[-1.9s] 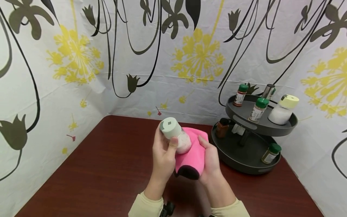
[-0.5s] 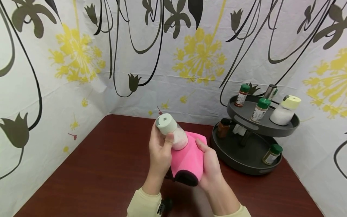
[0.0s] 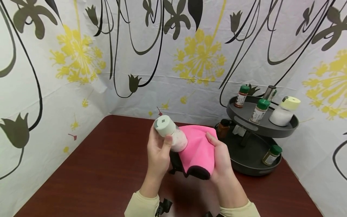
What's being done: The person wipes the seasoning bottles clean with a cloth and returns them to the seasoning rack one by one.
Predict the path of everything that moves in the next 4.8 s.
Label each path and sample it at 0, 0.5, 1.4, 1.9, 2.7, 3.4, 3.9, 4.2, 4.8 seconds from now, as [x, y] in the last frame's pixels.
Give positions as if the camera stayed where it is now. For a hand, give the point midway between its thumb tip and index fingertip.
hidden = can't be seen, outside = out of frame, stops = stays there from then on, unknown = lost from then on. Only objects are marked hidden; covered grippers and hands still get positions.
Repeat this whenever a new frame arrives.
pink cloth with black trim: [196, 151] [187, 160] [187, 156] [196, 155] [190, 162] [192, 156] [202, 151] [195, 154] [199, 154]
left hand: [170, 125] [173, 125] [171, 124] [167, 123] [170, 125] [173, 128] [171, 128] [176, 130] [170, 129]
right hand: [206, 132] [192, 136] [195, 135] [206, 135] [197, 139] [198, 135] [210, 131] [203, 134] [208, 134]

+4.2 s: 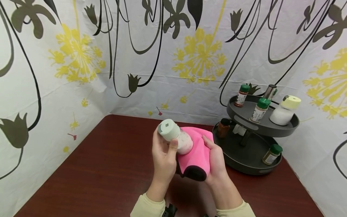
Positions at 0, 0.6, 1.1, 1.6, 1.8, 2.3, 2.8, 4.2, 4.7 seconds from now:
white seasoning bottle with pale green cap: [176, 136] [171, 136] [171, 136] [174, 135] [173, 135] [176, 136] [171, 136] [160, 137] [166, 141]
pink cloth with black trim: [195, 154] [199, 153] [189, 161] [192, 164] [193, 165] [197, 158] [194, 165] [205, 161] [219, 170]
left hand: [176, 129] [170, 129] [170, 128] [174, 128] [174, 128] [177, 129] [172, 129] [161, 132] [168, 135]
right hand: [203, 133] [208, 134] [195, 140] [197, 142] [198, 142] [202, 137] [202, 142] [215, 143] [229, 151]

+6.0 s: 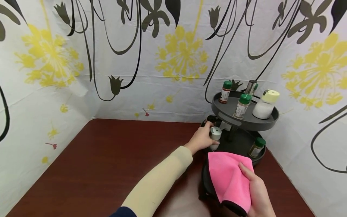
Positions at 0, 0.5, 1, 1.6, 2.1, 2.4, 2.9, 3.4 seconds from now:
pink cloth with black trim: [229, 180] [225, 178] [214, 168] [198, 151] [195, 157] [193, 163] [192, 165] hidden
left hand: [220, 134] [216, 127] [194, 117] [160, 133] [153, 141] stops
right hand: [240, 162] [234, 159] [224, 150] [208, 135] [191, 148] [189, 152] [189, 151] unknown

